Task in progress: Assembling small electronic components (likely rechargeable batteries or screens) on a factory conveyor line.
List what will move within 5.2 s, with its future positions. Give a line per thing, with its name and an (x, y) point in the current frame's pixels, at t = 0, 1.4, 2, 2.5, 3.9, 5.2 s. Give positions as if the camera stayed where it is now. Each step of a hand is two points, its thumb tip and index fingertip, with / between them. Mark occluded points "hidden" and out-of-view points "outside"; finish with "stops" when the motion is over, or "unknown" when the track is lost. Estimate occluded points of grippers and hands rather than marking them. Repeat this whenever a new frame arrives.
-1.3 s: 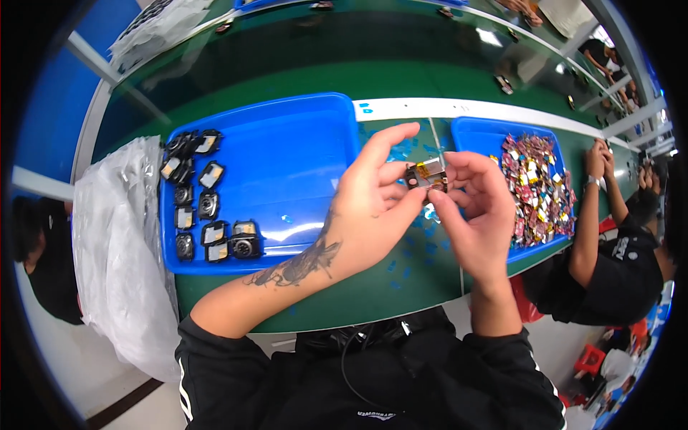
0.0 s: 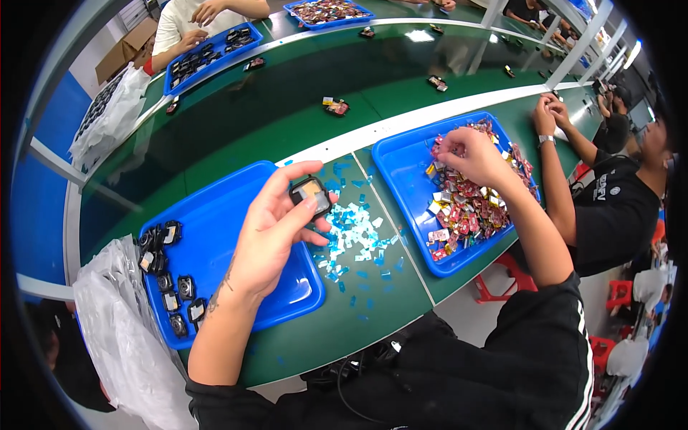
black plastic mini camera housing: (311, 198) (306, 231) (321, 232) (308, 228) (331, 217) (333, 223)
red circuit board with wired yellow-silver battery: (441, 150) (367, 220) (375, 230) (362, 218) hidden (366, 241)
left hand: (321, 198)/(325, 172) (365, 232)/(365, 222) (366, 242)/(364, 229) (361, 231)/(353, 221) (353, 230)/(356, 185) (354, 239)/(367, 216)
right hand: (443, 162)/(452, 160) (378, 237)/(374, 222) (377, 219)/(379, 220) (364, 216)/(366, 206) (362, 216)/(371, 213) (381, 246)/(376, 232)

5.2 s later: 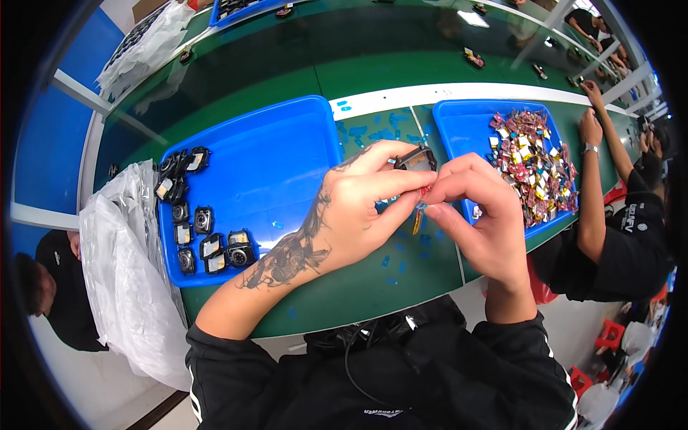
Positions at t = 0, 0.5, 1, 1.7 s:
black plastic mini camera housing: (415, 164) (408, 185) (412, 187) (422, 179)
red circuit board with wired yellow-silver battery: (423, 200) (440, 195) (443, 197) (444, 183)
left hand: (409, 195)/(429, 172) (424, 210)/(427, 202) (424, 209)/(430, 200) (424, 205)/(423, 148)
right hand: (436, 209)/(436, 192) (468, 195)/(464, 199) (461, 186)/(453, 192) (441, 192)/(467, 169)

